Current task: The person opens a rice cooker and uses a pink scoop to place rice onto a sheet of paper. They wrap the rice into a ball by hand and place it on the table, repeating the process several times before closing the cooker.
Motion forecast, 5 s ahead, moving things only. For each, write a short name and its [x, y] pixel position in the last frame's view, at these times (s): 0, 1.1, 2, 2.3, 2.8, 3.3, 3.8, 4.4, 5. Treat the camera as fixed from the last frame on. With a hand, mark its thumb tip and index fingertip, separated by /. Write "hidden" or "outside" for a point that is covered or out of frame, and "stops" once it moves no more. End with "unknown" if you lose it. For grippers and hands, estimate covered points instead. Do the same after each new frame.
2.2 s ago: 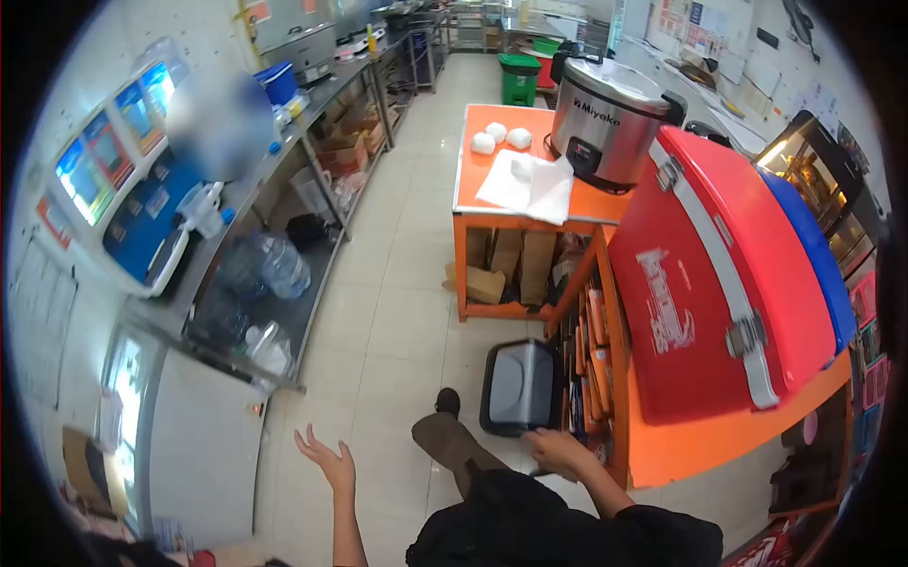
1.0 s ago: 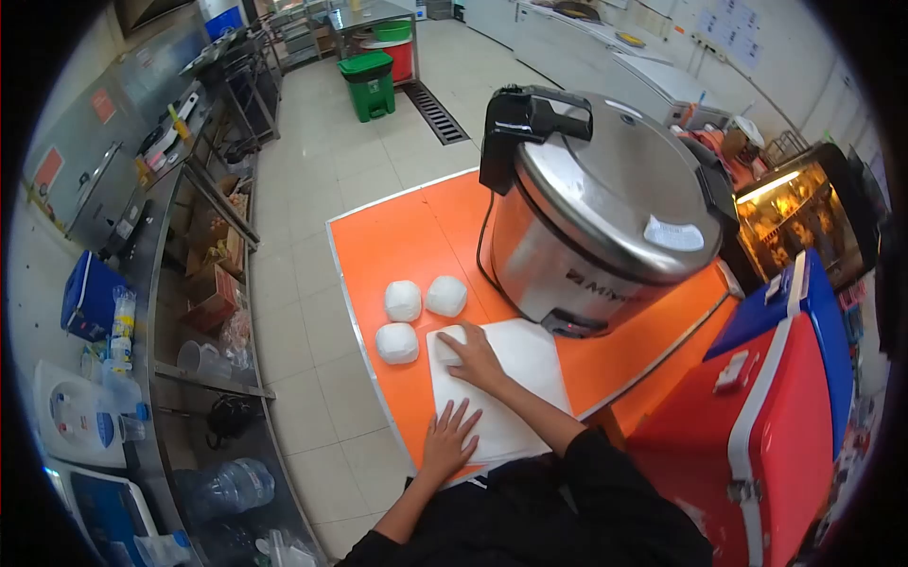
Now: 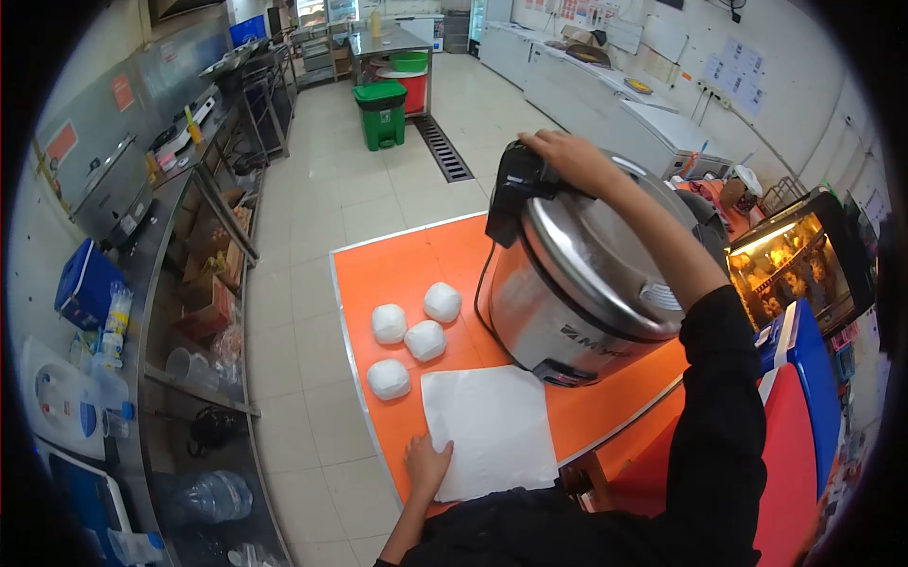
rice cooker lid: [613, 238] [796, 239] [808, 269] stops
pink rice scoop: hidden [620, 285] [657, 191] [629, 221] [626, 243] [620, 279] stops
white paper sheet: [488, 431] [461, 428] stops
left hand: [446, 445]/[426, 436] [420, 455]/[398, 434] [439, 472]/[433, 453] [436, 472]/[425, 451] [441, 475]/[430, 452] [441, 475]/[431, 455] [431, 474]/[429, 455] [433, 472]/[431, 455] [442, 475]/[433, 452]
right hand: [551, 155]/[520, 135] [870, 211]/[857, 209] [671, 183]/[662, 179] [636, 209]/[639, 205] [636, 235]/[643, 242] [629, 164]/[615, 167] [612, 296]/[509, 270] [613, 335]/[524, 319] [582, 373]/[579, 412]

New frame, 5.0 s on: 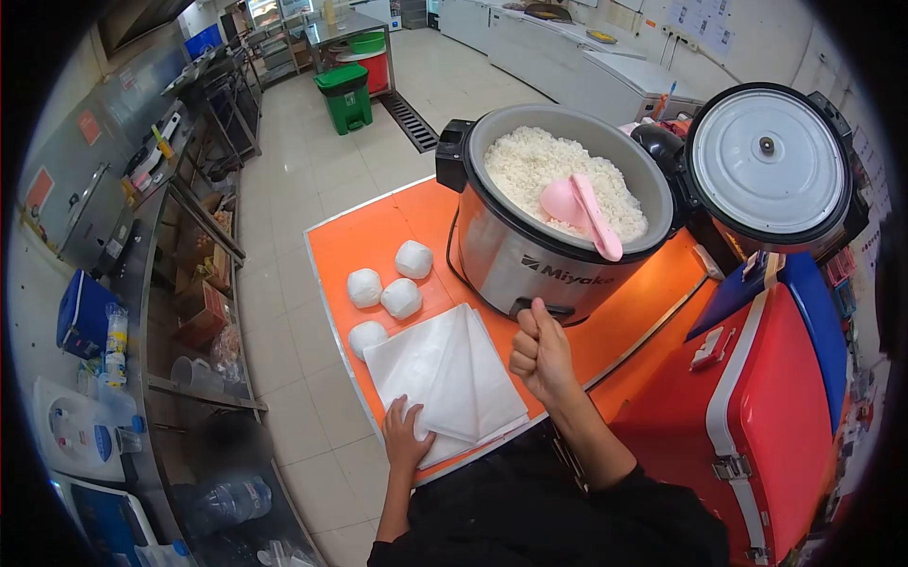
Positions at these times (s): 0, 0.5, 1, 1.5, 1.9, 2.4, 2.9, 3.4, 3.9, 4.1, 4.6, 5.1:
right hand: [540, 297]/[543, 338] [526, 332]/[522, 355] [393, 386]/[402, 361] [482, 385]/[487, 369] [466, 397]/[459, 383] [453, 370]/[449, 344] [447, 376]/[442, 351] [447, 377]/[445, 351] [453, 371]/[447, 347] stops

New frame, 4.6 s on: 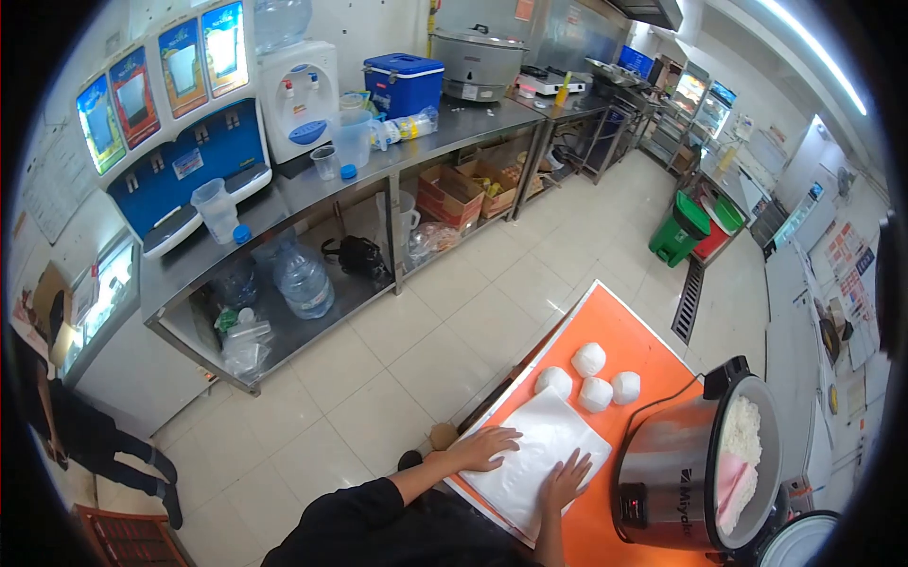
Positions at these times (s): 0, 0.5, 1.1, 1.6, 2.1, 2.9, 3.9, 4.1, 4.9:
pink rice scoop: [732, 483] [732, 483] [732, 483] [732, 483] [732, 483] [769, 458] [718, 491] [732, 481] [719, 435]
left hand: [496, 456]/[511, 446] [547, 470]/[563, 452] [549, 472]/[570, 449] [546, 472]/[566, 449] [540, 462]/[557, 448] [532, 451]/[548, 441] [518, 435]/[532, 416] [519, 436]/[533, 415] [698, 466]/[716, 412]
right hand: [561, 465]/[580, 452] [564, 465]/[585, 453] [579, 482]/[600, 475] [557, 493]/[575, 479] [649, 483]/[659, 473] [779, 453]/[783, 460] [741, 481]/[735, 496] [737, 491]/[749, 493] [745, 440]/[737, 439]

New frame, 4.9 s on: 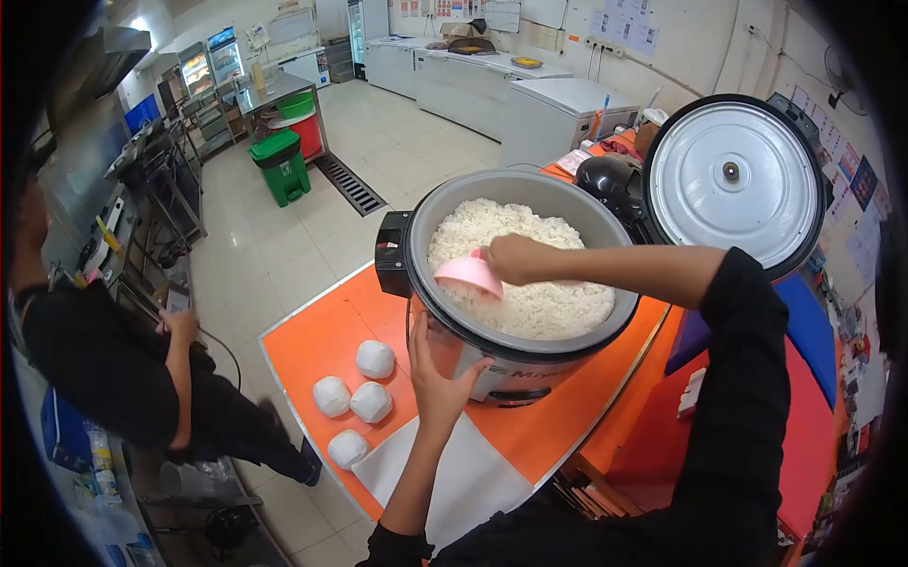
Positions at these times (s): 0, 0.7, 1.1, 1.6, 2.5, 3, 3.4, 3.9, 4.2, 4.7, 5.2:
pink rice scoop: [471, 275] [508, 305] [566, 272] [423, 453] [446, 486] [446, 473] [519, 230] [514, 270] stops
molded portion of rice: hidden [494, 315] [550, 281] [398, 476] hidden hidden [433, 488] [433, 488] [433, 488] [433, 488] [444, 501]
left hand: [490, 361]/[426, 314] [490, 360]/[426, 313] [383, 454]/[373, 438] [462, 517]/[421, 490] [464, 532]/[394, 503] [460, 535]/[394, 508] [474, 539]/[424, 519] [473, 540]/[471, 526] [444, 542]/[433, 528] [453, 539]/[438, 528] [420, 547]/[421, 539]
right hand: [491, 261]/[486, 265] [523, 284]/[532, 306] [571, 271]/[577, 284] [412, 470]/[422, 488] [447, 502]/[456, 485] [449, 500]/[458, 479] [534, 301]/[547, 262] [482, 522]/[474, 511] [483, 508]/[481, 501] [479, 511]/[472, 504] [515, 513]/[506, 509]

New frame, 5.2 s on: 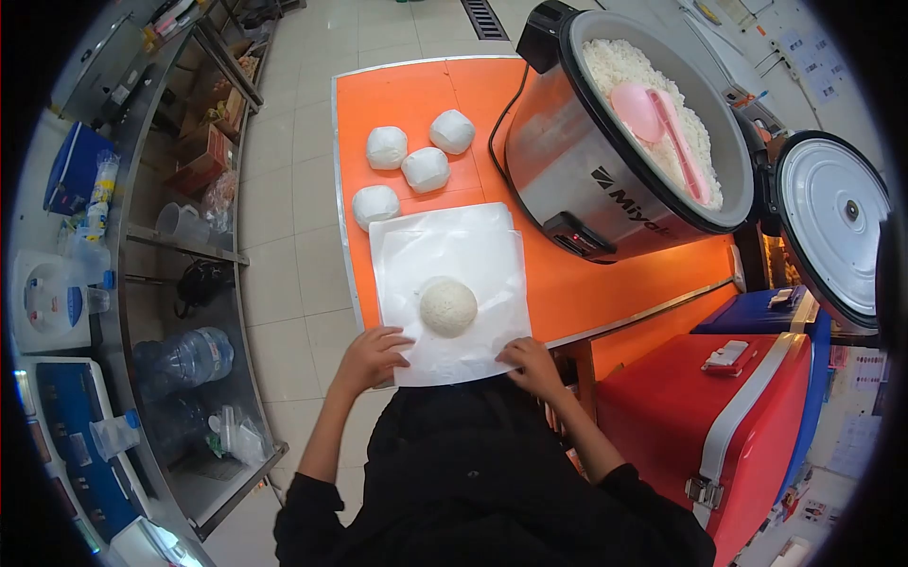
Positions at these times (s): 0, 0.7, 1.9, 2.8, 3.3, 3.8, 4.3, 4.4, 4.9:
pink rice scoop: [650, 116] [650, 116] [650, 116] [650, 116] [650, 116] [650, 116] [650, 116] [648, 115] [695, 97]
white paper sheet: [450, 296] [452, 300] [451, 305] [449, 298] [446, 298] [432, 296] [325, 154] [327, 146] [348, 149]
molded portion of rice: [448, 306] [446, 294] [448, 298] [449, 298] [446, 298] [432, 296] [325, 154] [327, 146] [348, 149]
left hand: [393, 350]/[399, 340] [461, 346]/[456, 312] [427, 341]/[420, 310] [423, 293]/[436, 281] [439, 326]/[421, 288] [420, 296]/[422, 280] [329, 147]/[331, 147] [331, 134]/[331, 142] [385, 244]/[369, 214]
right hand: [507, 363]/[501, 353] [466, 246]/[470, 228] [467, 338]/[474, 307] [479, 286]/[478, 284] [461, 321]/[478, 283] [439, 293]/[440, 264] [599, 137]/[623, 81] [680, 102]/[694, 82] [712, 70]/[714, 75]

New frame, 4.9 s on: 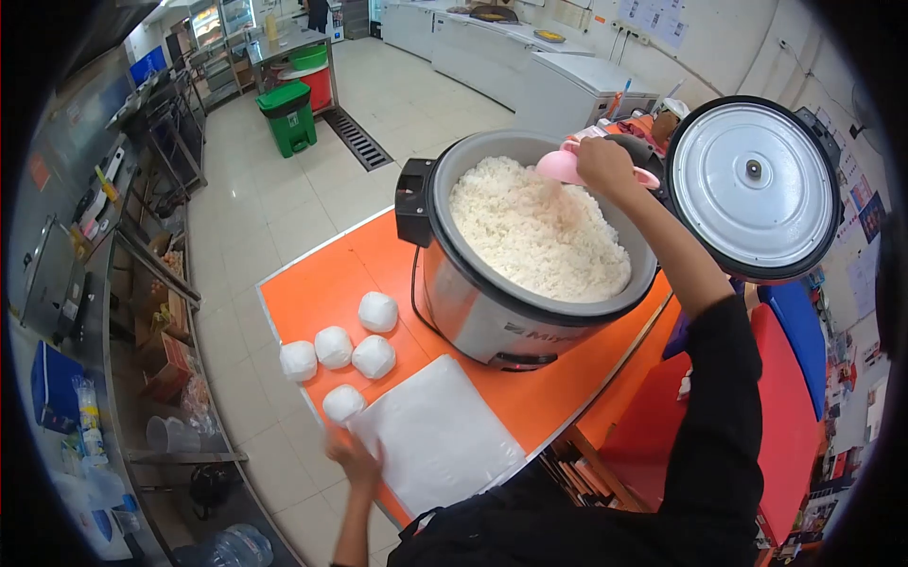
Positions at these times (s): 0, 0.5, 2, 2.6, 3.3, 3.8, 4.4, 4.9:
pink rice scoop: [569, 167] [517, 236] [516, 268] [571, 230] [456, 407] [435, 433] [550, 236] [557, 240]
molded portion of rice: hidden hidden [517, 270] [574, 236] [446, 421] [439, 432] [430, 445] [430, 445]
left hand: [366, 436]/[342, 420] [418, 485]/[389, 467] [440, 471]/[417, 446] [466, 467]/[432, 442] [477, 475]/[416, 456] [458, 502]/[392, 479] [425, 506]/[423, 494] [446, 510]/[428, 495]
right hand: [572, 151]/[576, 150] [528, 214]/[540, 225] [543, 244]/[558, 270] [594, 235]/[607, 246] [464, 408]/[469, 424] [457, 449]/[453, 434] [555, 278]/[561, 253] [467, 492]/[456, 486]

